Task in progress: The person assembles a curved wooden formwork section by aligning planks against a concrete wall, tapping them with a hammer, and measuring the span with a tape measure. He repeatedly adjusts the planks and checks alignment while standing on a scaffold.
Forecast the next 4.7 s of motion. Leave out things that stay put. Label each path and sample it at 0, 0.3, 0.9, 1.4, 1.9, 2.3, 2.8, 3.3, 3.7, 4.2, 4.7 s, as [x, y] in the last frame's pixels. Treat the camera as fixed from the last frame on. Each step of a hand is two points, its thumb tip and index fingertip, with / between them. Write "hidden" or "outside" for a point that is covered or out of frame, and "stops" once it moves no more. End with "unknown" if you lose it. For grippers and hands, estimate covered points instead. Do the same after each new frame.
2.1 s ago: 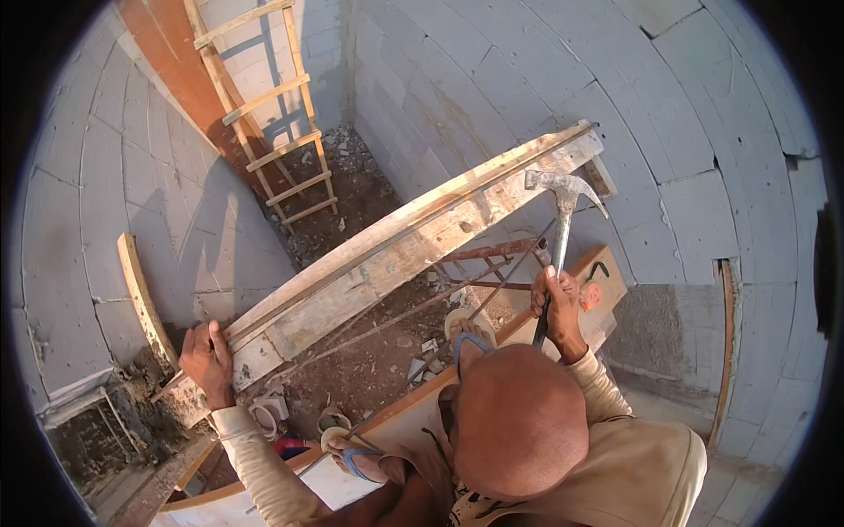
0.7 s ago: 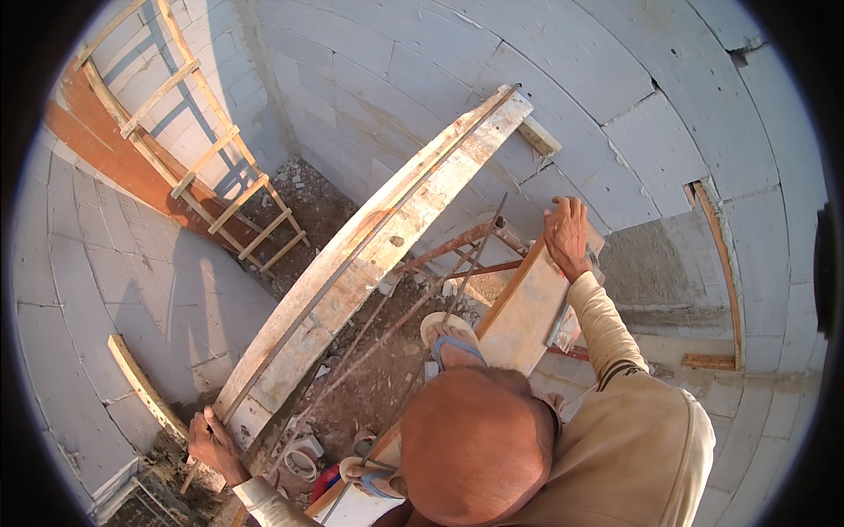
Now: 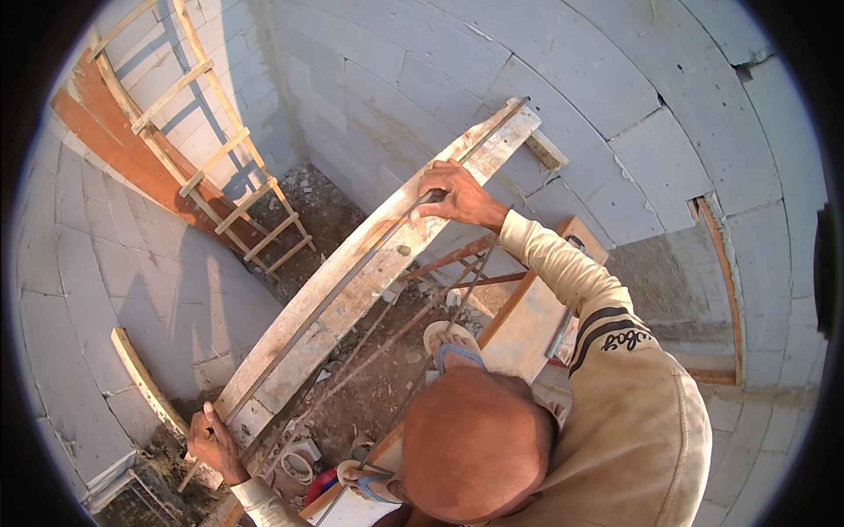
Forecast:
steel rebar rod: [356, 267] [354, 268] [335, 302] [329, 287] [353, 280] stops
steel rebar rod: [425, 372] [425, 372] [425, 372] [419, 384] [419, 401] [415, 398] [405, 358] [396, 336] [396, 336] [357, 332] [352, 311]
left hand: [203, 403]/[211, 425] [198, 394]/[205, 417] [254, 406]/[236, 425] [254, 428]/[230, 435] [298, 491]/[295, 496] [325, 502]/[306, 503] [311, 490]/[300, 499] [299, 469]/[289, 486] [293, 467]/[286, 483] [301, 429]/[279, 444] [298, 432]/[274, 447]
right hand: [414, 220]/[421, 199] [410, 215]/[419, 195] [387, 328]/[380, 306] [412, 399]/[415, 389] [405, 410]/[404, 399] [398, 423]/[400, 409] [399, 375]/[406, 357] [398, 346]/[402, 330] [397, 339]/[408, 321] [393, 322]/[381, 303] [379, 316]/[389, 289]

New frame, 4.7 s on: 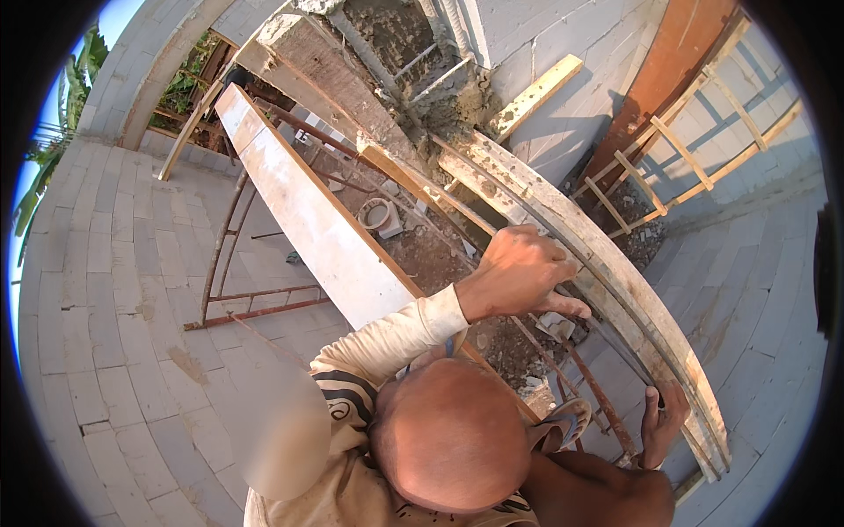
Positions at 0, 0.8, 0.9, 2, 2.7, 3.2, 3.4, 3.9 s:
steel rebar rod: [609, 290] [609, 290] [609, 290] [613, 288] [634, 255] [634, 250] [632, 257] [626, 274]
steel rebar rod: [580, 314] [599, 286] [604, 282] [595, 287] [586, 271] [587, 270] [586, 273] [583, 283]
left hand: [580, 318]/[553, 280] [625, 343]/[594, 293] [630, 341]/[600, 290] [594, 283]/[565, 257] [609, 272]/[580, 257] [614, 263]/[584, 253] [615, 262]/[584, 253] [606, 253]/[581, 251]
right hand: [645, 385]/[657, 389] [678, 402]/[685, 407] [682, 402]/[688, 407] [615, 301]/[620, 306] [642, 276]/[648, 293] [640, 271]/[646, 288] [633, 278]/[640, 290] [622, 291]/[629, 301]

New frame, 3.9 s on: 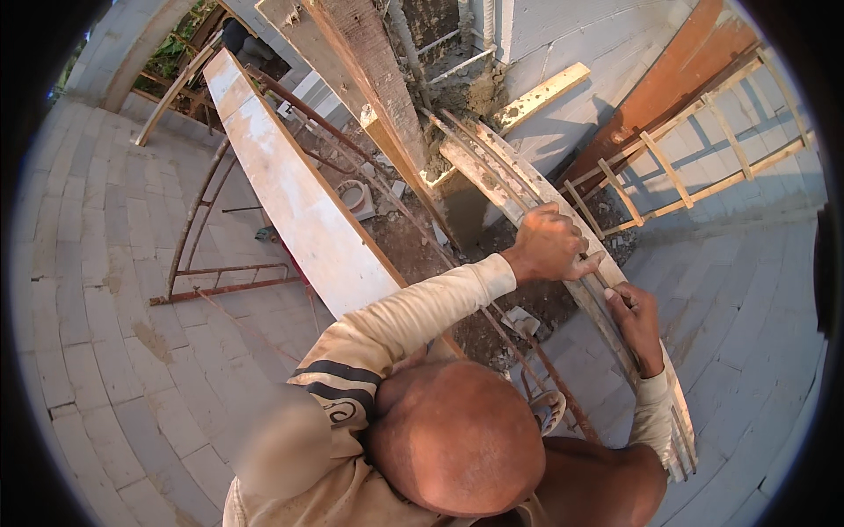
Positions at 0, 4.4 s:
steel rebar rod: [583, 282] [559, 240]
right hand: [608, 294]/[613, 303] [477, 142]/[490, 167]

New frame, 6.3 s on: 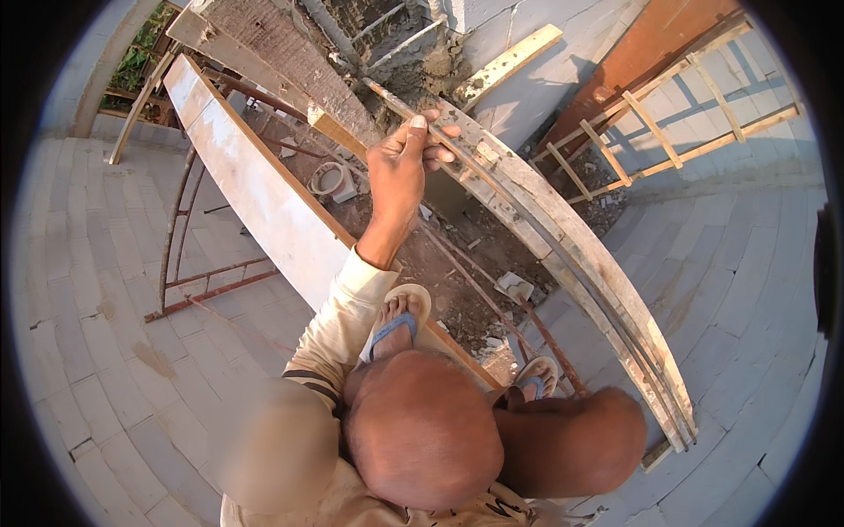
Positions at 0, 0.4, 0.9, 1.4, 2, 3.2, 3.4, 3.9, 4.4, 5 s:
metal claw hammer: hidden [749, 350] [423, 133] [413, 157] [395, 186] [369, 234] [425, 132] [455, 204] [651, 187] [597, 212]
steel rebar rod: [574, 261] [574, 261] [574, 261] [574, 261] [574, 261] [574, 261] [574, 261] [574, 261] [574, 261] [561, 224]
steel rebar rod: [554, 263] [547, 244] [568, 280] [574, 288] [438, 124] [447, 137] [575, 281] [459, 151] [548, 237] [550, 232]
left hand: [418, 117]/[437, 115] [442, 128]/[447, 109] [448, 131]/[470, 123] [449, 134]/[479, 144] [462, 140]/[488, 144] [476, 150]/[504, 148] [480, 150]/[507, 150] [477, 139]/[510, 148] [488, 158]/[472, 173] [478, 141]/[481, 144]
right hand: [584, 495]/[572, 496] [736, 382]/[738, 375] [472, 157]/[370, 143] [439, 149]/[356, 133] [425, 190]/[331, 188] [397, 200]/[330, 179] [422, 162]/[364, 130] [497, 222]/[414, 204] [657, 241]/[670, 249] [589, 259]/[596, 250]

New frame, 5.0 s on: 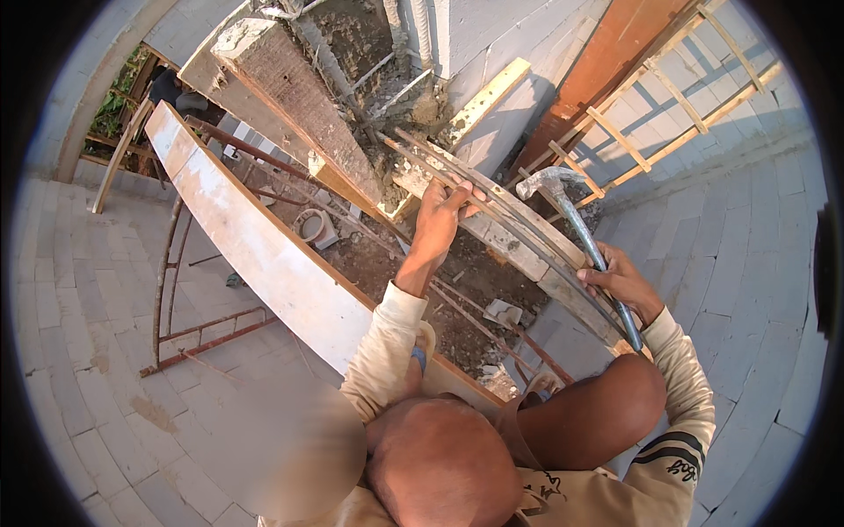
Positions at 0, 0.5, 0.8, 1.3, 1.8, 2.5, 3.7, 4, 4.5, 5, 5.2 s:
metal claw hammer: [580, 231] [591, 224] [583, 226] [575, 224] [580, 233] [588, 344] hidden hidden hidden hidden hidden
left hand: [467, 180]/[469, 182] [473, 175]/[470, 183] [477, 175]/[465, 185] [498, 189]/[501, 167] [507, 213]/[510, 187] [485, 197]/[483, 178] [497, 210]/[501, 192] [506, 219]/[509, 199] stops
right hand: [579, 274]/[584, 265] [581, 263]/[594, 260] [578, 264]/[591, 259] [577, 266]/[590, 255] [578, 274]/[593, 271] [569, 352]/[561, 358] [538, 461]/[527, 471] [596, 414]/[596, 424] [552, 278]/[566, 268] [543, 283]/[556, 266] [542, 281]/[554, 265]

